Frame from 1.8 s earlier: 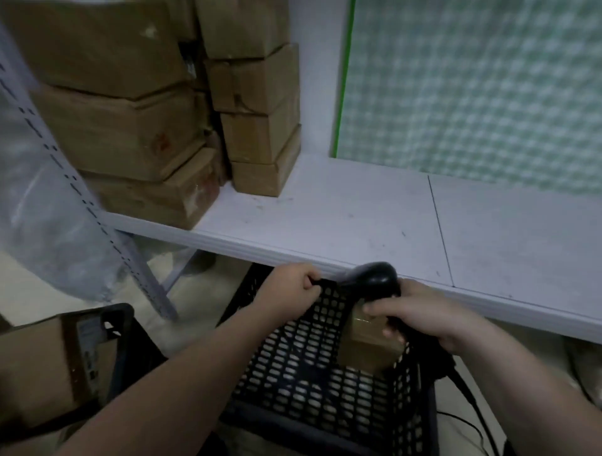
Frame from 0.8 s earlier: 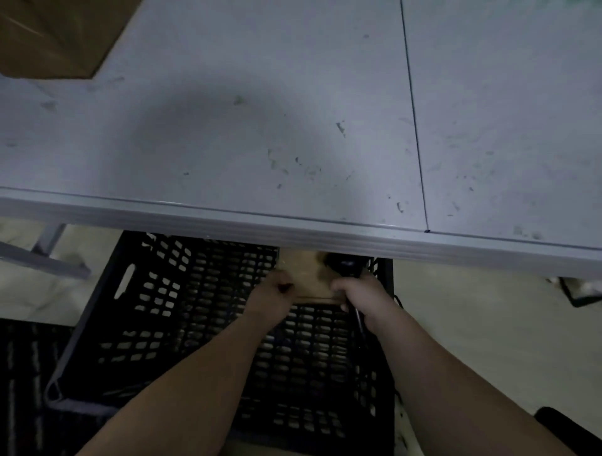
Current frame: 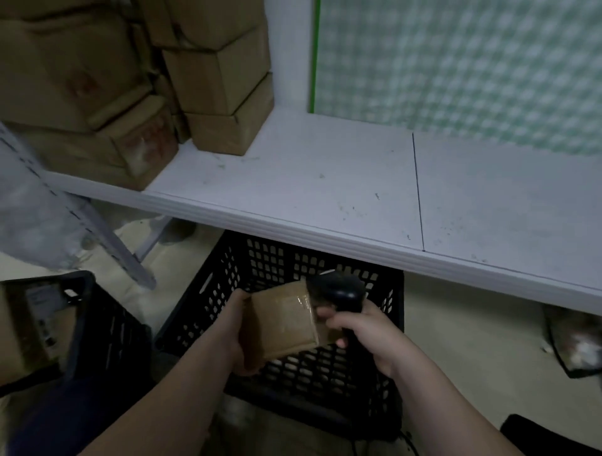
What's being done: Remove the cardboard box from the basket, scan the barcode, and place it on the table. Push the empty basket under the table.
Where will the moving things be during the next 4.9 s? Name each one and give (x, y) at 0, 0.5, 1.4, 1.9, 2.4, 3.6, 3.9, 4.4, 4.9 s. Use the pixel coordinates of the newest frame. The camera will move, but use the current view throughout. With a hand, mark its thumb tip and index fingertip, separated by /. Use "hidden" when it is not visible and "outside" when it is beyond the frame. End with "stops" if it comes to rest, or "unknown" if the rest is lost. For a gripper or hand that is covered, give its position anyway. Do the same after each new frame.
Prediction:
black barcode scanner: (350, 315) (313, 299) (334, 205) (321, 198) (306, 181) (255, 67) (339, 113) (517, 171) (544, 229)
cardboard box with 150 label: (285, 320) (221, 324) (195, 221) (190, 212) (153, 175) outside outside outside hidden
left hand: (261, 291)/(273, 313) (188, 291)/(204, 322) (131, 250)/(130, 211) (135, 228)/(129, 206) (110, 178)/(125, 184) outside outside (381, 137)/(376, 139) (458, 205)/(456, 206)
right hand: (327, 324)/(321, 305) (279, 328)/(265, 309) (270, 162)/(273, 203) (253, 146)/(261, 190) (244, 135)/(251, 163) (172, 17)/(186, 35) (287, 92)/(293, 97) (549, 194)/(548, 188) (570, 241)/(578, 238)

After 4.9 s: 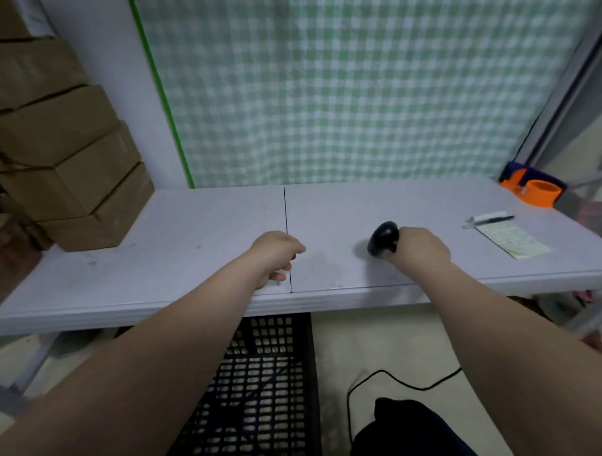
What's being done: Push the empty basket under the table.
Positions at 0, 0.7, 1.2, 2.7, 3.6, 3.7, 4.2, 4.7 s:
black barcode scanner: (388, 243) (404, 249) (360, 262) stops
empty black plastic basket: (249, 390) (249, 390) (206, 399) (358, 338) (383, 329) (383, 327) (373, 330) (259, 406)
left hand: (300, 248)/(301, 249) (293, 267)/(299, 263) outside (287, 361)/(275, 343) (297, 368)/(293, 327) (290, 372)/(286, 332) (242, 400)/(234, 359) outside
right hand: (393, 251)/(399, 247) (371, 238)/(382, 219) outside (333, 368)/(326, 336) (330, 351)/(311, 314) (332, 347)/(313, 310) (314, 354)/(308, 316) (184, 433)/(174, 408)

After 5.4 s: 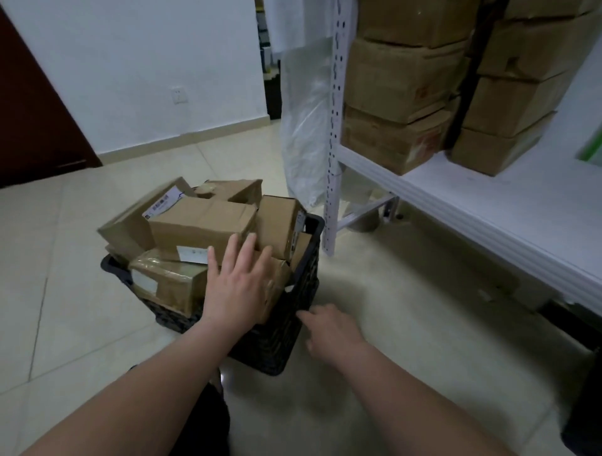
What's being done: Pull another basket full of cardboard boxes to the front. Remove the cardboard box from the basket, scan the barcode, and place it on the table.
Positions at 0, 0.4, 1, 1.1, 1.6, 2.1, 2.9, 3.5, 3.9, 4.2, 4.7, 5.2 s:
black basket full of boxes: (221, 282) (225, 285) (235, 291) (239, 294) (245, 293) (266, 301) (370, 330) (377, 334) (377, 338) (388, 352) (409, 371) (438, 367)
cardboard box with yellow-marked label: (204, 228) (202, 227) (222, 236) (231, 242) (248, 243) (289, 248) (485, 325) (474, 323) (488, 336) (526, 376) (580, 423) outside
cardboard box marked 2-1-9: (143, 221) (143, 221) (153, 230) (156, 236) (173, 240) (209, 245) (355, 290) (348, 276) (354, 282) (372, 293) (403, 304) (459, 280)
long narrow taped cardboard box: (240, 191) (240, 191) (245, 194) (247, 198) (268, 200) (294, 203) (440, 248) (436, 248) (446, 255) (476, 276) (521, 302) (548, 323)
left hand: (266, 278)/(269, 239) (256, 267)/(253, 227) (270, 266)/(274, 226) (280, 269)/(283, 230) (299, 273)/(300, 237) (326, 276)/(330, 241) (461, 337)/(476, 300) (451, 337)/(458, 302) (460, 347)/(468, 311) (494, 380)/(500, 341) (504, 399)/(528, 354) (545, 407)/(535, 312)
right hand: (309, 334)/(299, 308) (285, 318)/(273, 302) (319, 315)/(301, 306) (333, 317)/(313, 308) (338, 335)/(327, 317) (362, 348)/(361, 349) (553, 360)/(552, 368) (502, 368)/(505, 333) (511, 382)/(513, 345) (548, 429)/(551, 380) outside outside

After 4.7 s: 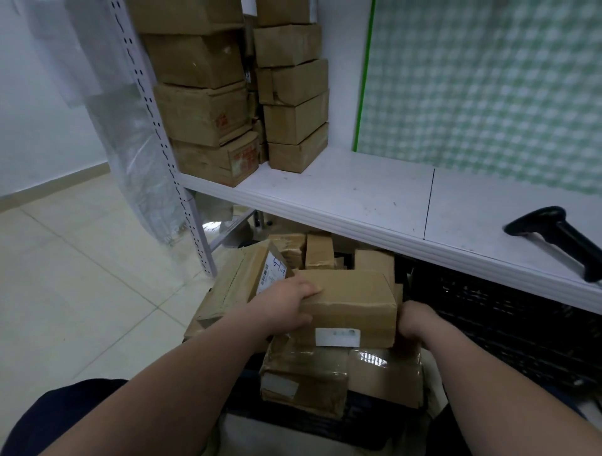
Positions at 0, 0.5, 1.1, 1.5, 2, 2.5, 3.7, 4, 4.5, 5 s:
black barcode scanner: (560, 235) (560, 235) (560, 235) (560, 235) (525, 220) (477, 166) (377, 172) (379, 190) (373, 205) (355, 224)
black basket full of boxes: (310, 348) (330, 330) stops
cardboard box with yellow-marked label: (343, 306) (348, 283) (392, 194) (443, 165) (448, 169) (393, 165) (271, 160) (275, 154) stops
cardboard box marked 2-1-9: (243, 282) (275, 250) (275, 250) (275, 250) (275, 250) (275, 250) (275, 250) (275, 250) (275, 250) (264, 270)
long narrow taped cardboard box: (320, 251) (336, 260) stops
left hand: (312, 315)/(323, 281) (329, 306)/(318, 252) (361, 215)/(359, 215) (401, 197)/(403, 198) (418, 177)/(419, 183) (370, 169)/(358, 173) (279, 172)/(273, 188) (293, 166)/(280, 185) (287, 161)/(282, 182) (289, 248)/(270, 240)
right hand: (400, 324)/(396, 323) (374, 262)/(378, 280) (428, 180)/(410, 194) (502, 203)/(513, 199) (509, 225)/(520, 231) (449, 173)/(456, 176) (361, 181)/(366, 180) (364, 197)/(370, 198) (360, 213)/(367, 212) (339, 225)/(344, 225)

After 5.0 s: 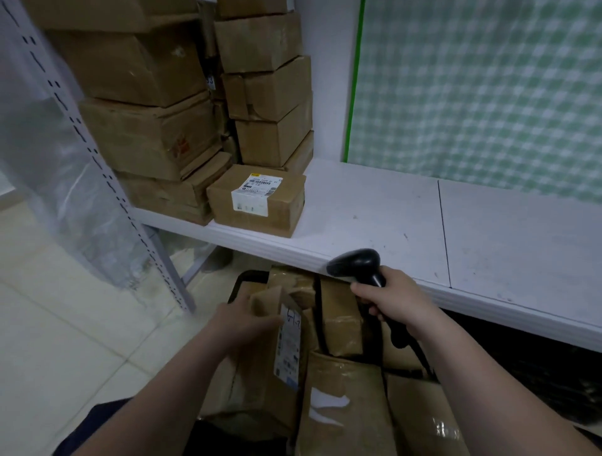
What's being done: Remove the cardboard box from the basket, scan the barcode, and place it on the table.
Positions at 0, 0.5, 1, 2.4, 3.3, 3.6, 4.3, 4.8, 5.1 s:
black barcode scanner: (374, 290) (367, 315) (424, 296) (493, 228) (481, 240) (481, 237) (441, 209) (432, 184) (418, 187)
cardboard box marked 2-1-9: (259, 362) (259, 342) (297, 262) (377, 279) (349, 224) (351, 224) (365, 199) (352, 162) (345, 157)
left hand: (288, 319)/(259, 298) (275, 323)/(235, 287) (270, 263)/(272, 255) (338, 293)/(350, 222) (335, 240)/(313, 234) (333, 240)/(320, 237) (382, 209)/(343, 177) (337, 174)/(344, 161) (330, 159)/(335, 155)
right hand: (350, 284)/(355, 280) (338, 315)/(348, 315) (403, 264)/(390, 278) (455, 275)/(438, 209) (442, 208)/(431, 234) (444, 206)/(431, 232) (414, 199)/(412, 201) (412, 179)/(412, 180) (399, 182)/(399, 184)

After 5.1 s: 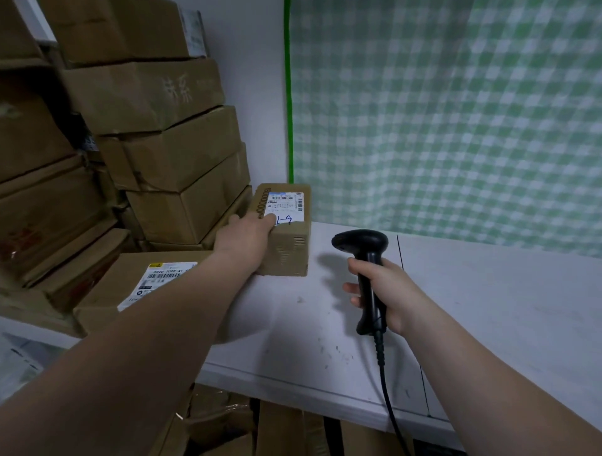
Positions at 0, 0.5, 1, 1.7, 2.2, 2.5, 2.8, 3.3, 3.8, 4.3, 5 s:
black barcode scanner: (369, 275) (361, 276) (349, 278) (372, 257) (378, 254) (377, 284) (356, 373) outside outside outside outside
cardboard box marked 2-1-9: (280, 226) (267, 221) (266, 221) (301, 223) (293, 214) (291, 219) stops
long narrow taped cardboard box: (287, 431) (287, 431) (287, 431) (287, 431) (287, 431) (287, 431) (287, 431) (288, 419) (270, 429) (239, 448) (258, 401)
left hand: (261, 230)/(269, 222) (247, 261)/(248, 211) (227, 278)/(238, 225) (285, 243)/(307, 209) (306, 215)/(307, 200) (298, 261)/(303, 242) (287, 436)/(277, 415) outside/(261, 439) outside outside outside
right hand: (347, 260)/(348, 259) (337, 262)/(340, 262) (323, 265)/(326, 263) (351, 242)/(353, 244) (357, 239)/(361, 241) (350, 270)/(353, 270) (320, 364)/(325, 353) outside/(336, 439) outside outside/(329, 450) outside/(369, 442)

